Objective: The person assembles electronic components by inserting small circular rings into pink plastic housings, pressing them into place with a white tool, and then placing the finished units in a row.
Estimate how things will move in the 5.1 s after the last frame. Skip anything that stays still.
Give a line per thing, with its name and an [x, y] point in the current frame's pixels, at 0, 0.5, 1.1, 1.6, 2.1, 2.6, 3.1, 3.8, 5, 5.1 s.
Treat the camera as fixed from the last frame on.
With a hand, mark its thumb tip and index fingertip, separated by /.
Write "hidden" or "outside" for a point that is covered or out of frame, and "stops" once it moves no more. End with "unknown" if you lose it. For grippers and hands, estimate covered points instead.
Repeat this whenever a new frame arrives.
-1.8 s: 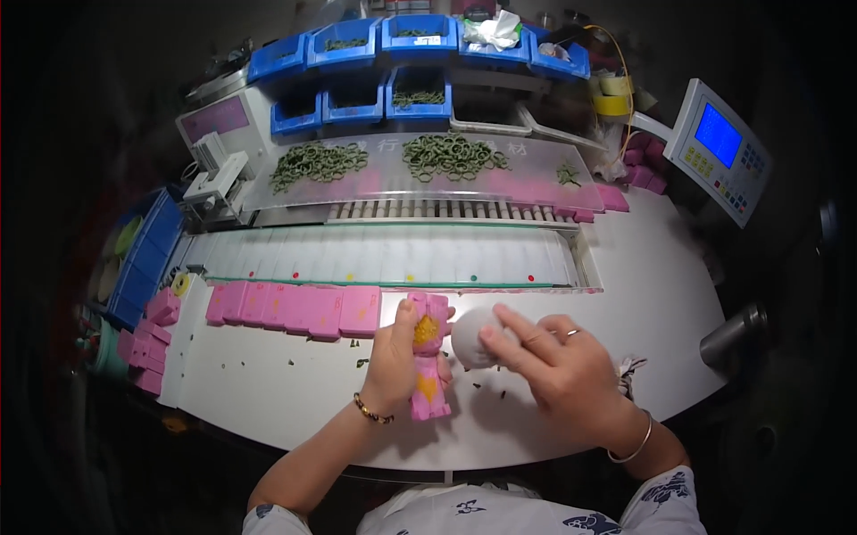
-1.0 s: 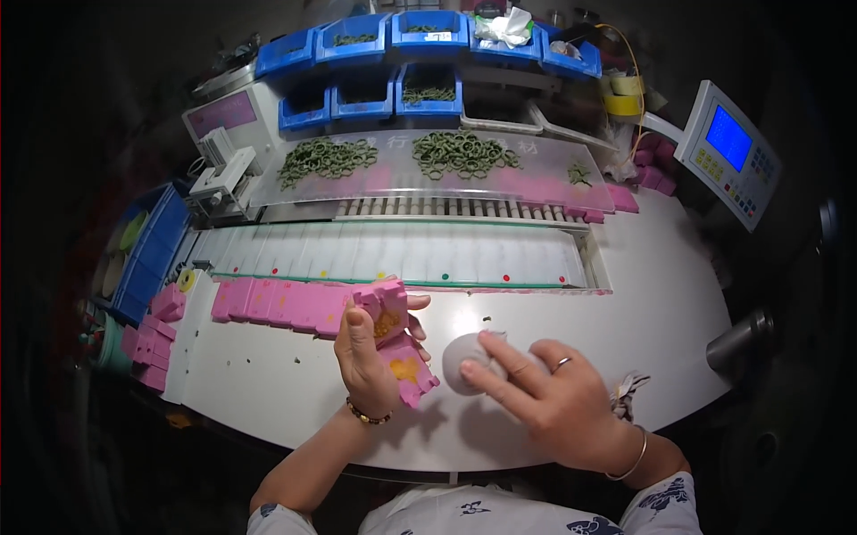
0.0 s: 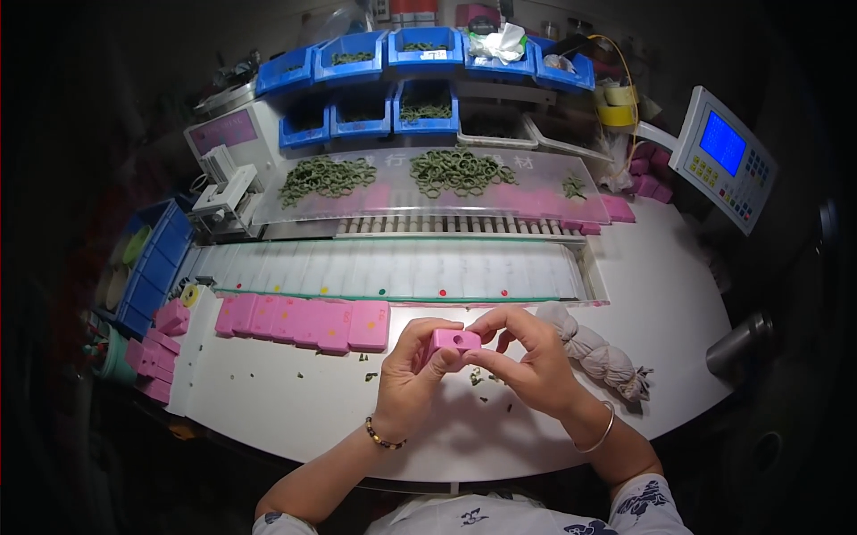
pink rubber mold: [454, 345] [392, 306] [328, 251] [250, 210] stops
pink rubber mold: [370, 325] [370, 325] [365, 328] [457, 307] [467, 320] [481, 309] [438, 346] [429, 353] [448, 370] [448, 370]
green ornate wax piece: hidden hidden hidden hidden hidden hidden [438, 340] [486, 312] [474, 317] [474, 317]
left hand: [451, 352]/[454, 325] [396, 320]/[388, 294] [348, 256]/[325, 245] [451, 311]/[477, 295] [482, 367]/[481, 280] [480, 341]/[461, 305] [434, 300]/[452, 317] [424, 291]/[453, 319] [471, 336]/[468, 340] [472, 338]/[469, 342]
right hand: [472, 360]/[474, 331] [455, 329]/[458, 283] [385, 346]/[382, 289] [471, 353]/[486, 266] [478, 358]/[478, 297] [503, 312]/[493, 280] [453, 365]/[464, 296] [498, 327]/[507, 314] [502, 320]/[491, 307] [504, 316]/[492, 304]

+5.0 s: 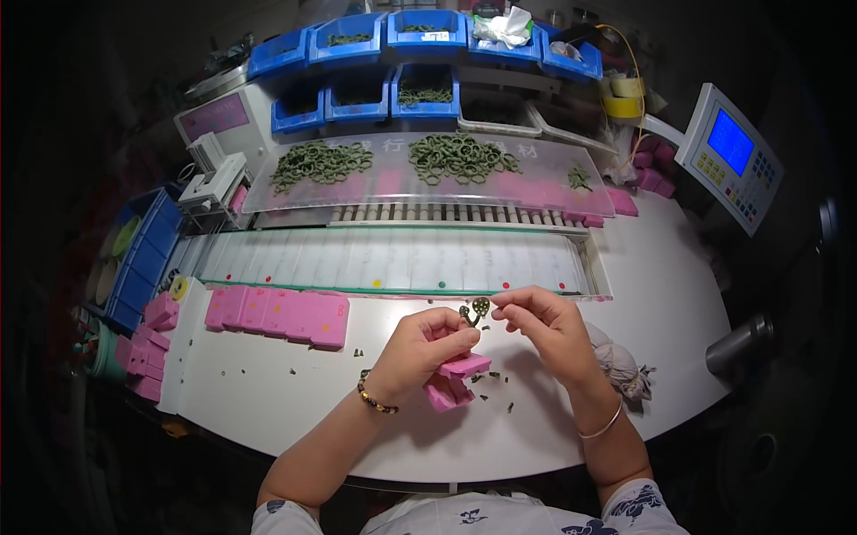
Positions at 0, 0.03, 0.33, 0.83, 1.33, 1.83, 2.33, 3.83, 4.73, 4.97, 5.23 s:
white cloth powder pouch: [612, 360] [612, 360] [612, 360] [612, 360] [612, 360] [612, 360] [567, 331] [500, 349] [594, 355] [614, 355] [614, 355]
pink rubber mold: [455, 380] [455, 380] [457, 393] [459, 395] [449, 349] [460, 340] [457, 354] [405, 355] [423, 328] [460, 344] [469, 375]
green ornate wax piece: [475, 312] [475, 312] [484, 329] hidden hidden hidden hidden hidden hidden hidden hidden
left hand: [472, 333]/[469, 336] [474, 334]/[470, 338] [483, 349]/[479, 352] [489, 352]/[487, 356] [438, 294]/[453, 310] [431, 288]/[487, 304] [426, 288]/[481, 310] [357, 323]/[422, 303] [391, 296]/[426, 301] [443, 335]/[455, 320] [457, 387]/[460, 342]
right hand: [505, 316]/[493, 302] [507, 311]/[494, 299] [495, 326]/[482, 306] [610, 131]/[599, 120] [504, 382]/[490, 344] [487, 383]/[467, 362] [578, 359]/[563, 314] [535, 385]/[501, 342] [552, 340]/[538, 302] [484, 360]/[482, 320] [492, 372]/[487, 347]

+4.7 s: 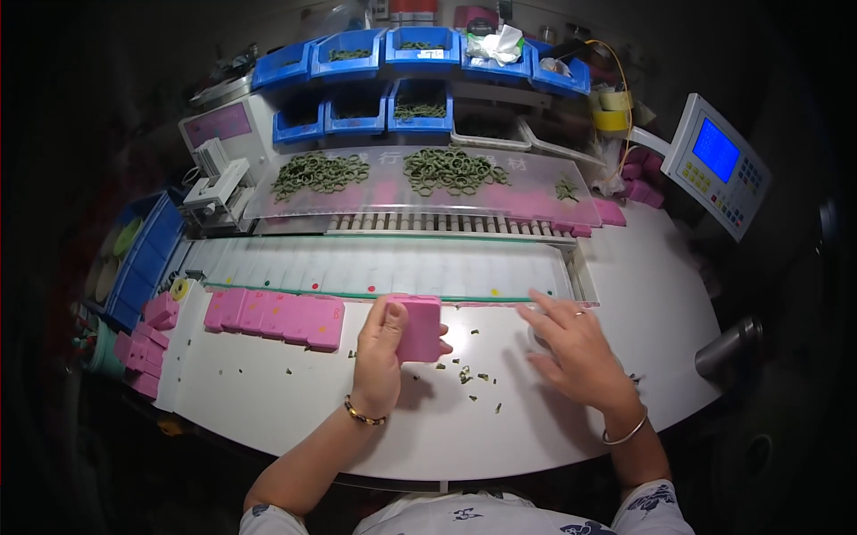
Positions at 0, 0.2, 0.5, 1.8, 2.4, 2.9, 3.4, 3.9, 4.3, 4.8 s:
white cloth powder pouch: [575, 350] [596, 351] stops
pink rubber mold: [416, 329] [451, 343] [459, 370] [296, 241] stops
pink rubber mold: [325, 324] [325, 324] [325, 324] [350, 326] [497, 320] [483, 309] [441, 339] [460, 348] [456, 385] [458, 376]
green ornate wax piece: hidden hidden hidden hidden hidden [462, 312] [435, 331] [455, 350] [482, 324] [471, 323]
left hand: [386, 298]/[420, 305] [435, 336]/[447, 323] [449, 386]/[452, 343] [351, 353]/[365, 290] [492, 356]/[493, 279] [473, 326]/[462, 282] [424, 291]/[442, 310] [448, 290]/[448, 320] [477, 331]/[485, 342] [473, 338]/[476, 336]
right hand: [542, 344]/[528, 306] [474, 360]/[473, 322] [483, 371]/[477, 348] [476, 340]/[472, 302] [489, 350]/[494, 299] [499, 330]/[506, 276] [455, 382]/[449, 355] [468, 360]/[476, 346] [502, 351]/[497, 339] [483, 352]/[491, 350]

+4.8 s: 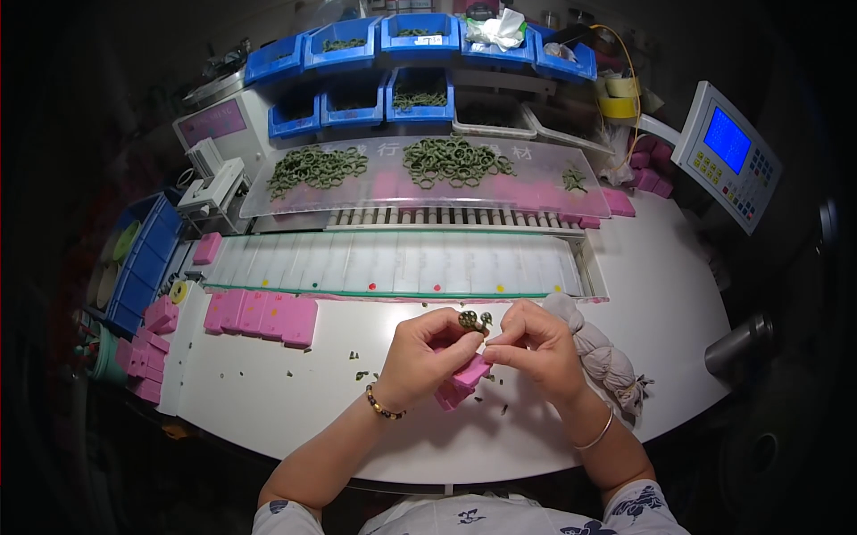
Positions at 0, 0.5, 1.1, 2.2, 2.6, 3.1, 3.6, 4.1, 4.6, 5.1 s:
white cloth powder pouch: [599, 356] [599, 356] [599, 356] [599, 356] [599, 356] [599, 356] [599, 356] [581, 293] [528, 317] [508, 336]
pink rubber mold: [459, 381] [460, 394] [460, 399] [455, 405] [453, 380] [477, 345] [437, 352] [454, 362] [434, 361] [429, 359]
green ornate wax piece: [474, 322] [480, 332] [498, 332] hidden hidden hidden hidden hidden hidden hidden
left hand: [476, 339]/[479, 335] [485, 346]/[486, 346] [487, 351]/[487, 352] [492, 360]/[488, 367] [472, 327]/[477, 338] [446, 305]/[496, 322] [417, 292]/[468, 319] [434, 307]/[477, 324] [406, 308]/[453, 318] [394, 306]/[442, 307]
right hand: [487, 353]/[495, 351] [508, 325]/[492, 325] [510, 314]/[492, 310] [549, 202]/[548, 209] [574, 233]/[558, 224] [492, 379]/[467, 355] [526, 389]/[498, 366] [588, 328]/[576, 279] [542, 350]/[534, 289] [541, 372]/[508, 327]

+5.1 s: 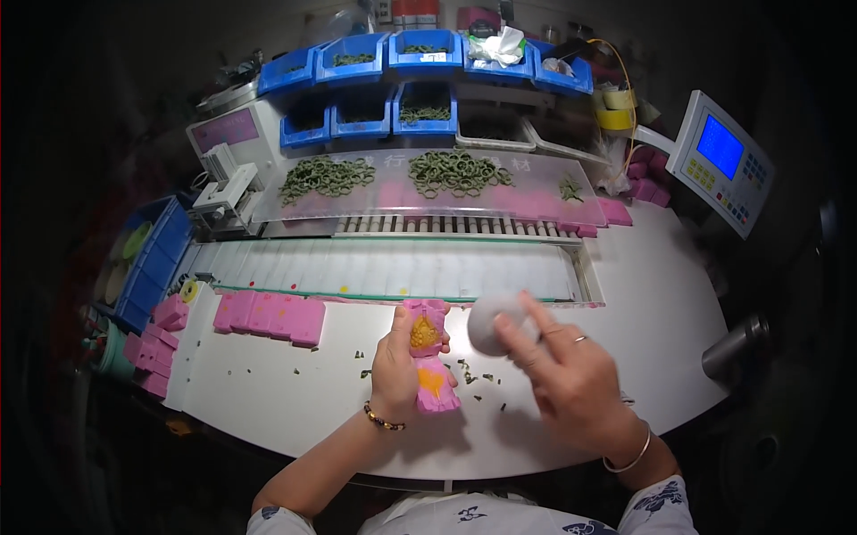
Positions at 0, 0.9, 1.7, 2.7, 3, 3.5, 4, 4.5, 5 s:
white cloth powder pouch: [502, 328] [517, 355] [601, 349] stops
pink rubber mold: [430, 356] [388, 342] [462, 341] [332, 245] [277, 251] stops
bunch of green wax scraps: hidden hidden hidden [425, 367] [404, 367] [377, 360] [368, 371] [400, 384] [367, 405]
left hand: [397, 305]/[443, 308] [336, 312]/[381, 294] [459, 354]/[459, 328] [341, 254]/[321, 247] [324, 273]/[327, 262] [257, 369]/[232, 343] [365, 407]/[342, 357] [397, 403]/[403, 362] [375, 506]/[378, 492]
right hand: [537, 368]/[504, 322] [544, 388]/[510, 355] [475, 362]/[476, 334] [499, 423]/[515, 340] [437, 397]/[442, 316] [360, 385]/[347, 313] [368, 405]/[349, 336] unknown

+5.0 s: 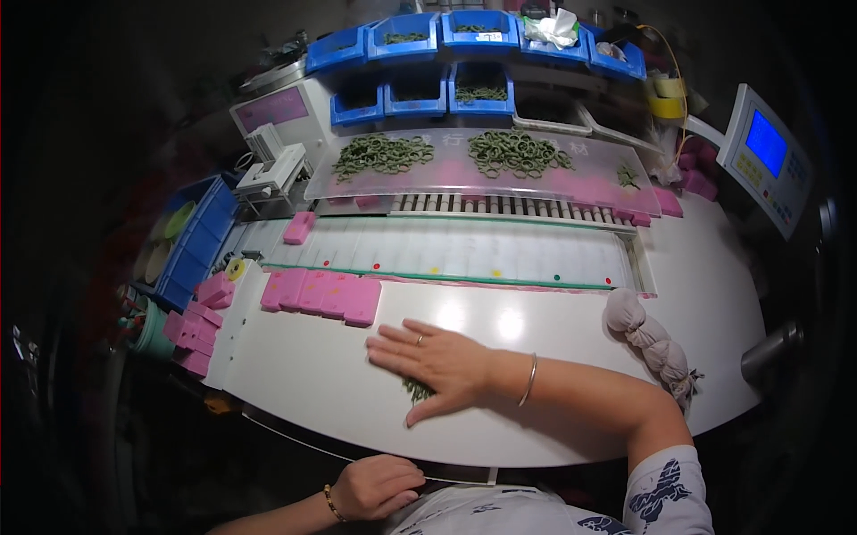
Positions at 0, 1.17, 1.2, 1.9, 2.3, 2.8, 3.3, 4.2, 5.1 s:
pink rubber mold: [362, 301] [356, 297] [356, 297] [548, 322] [546, 312] [539, 317] [549, 311] [513, 357] [510, 378]
green wax ring: hidden hidden hidden hidden hidden hidden [556, 303] [515, 339] [555, 316]
left hand: [417, 492]/[421, 479] [362, 352]/[371, 315] [358, 337]/[369, 296] [535, 346]/[566, 277] [539, 343]/[546, 271] [540, 349]/[545, 282] [551, 345]/[541, 305] [513, 298]/[506, 320] [532, 316]/[549, 330]
right hand: [412, 423]/[376, 348] [484, 372]/[468, 341] [492, 367]/[476, 336] [560, 313]/[536, 297] [550, 338]/[552, 289] [542, 343]/[548, 295] [571, 307]/[563, 273] [525, 347]/[532, 318] [563, 333]/[566, 334]

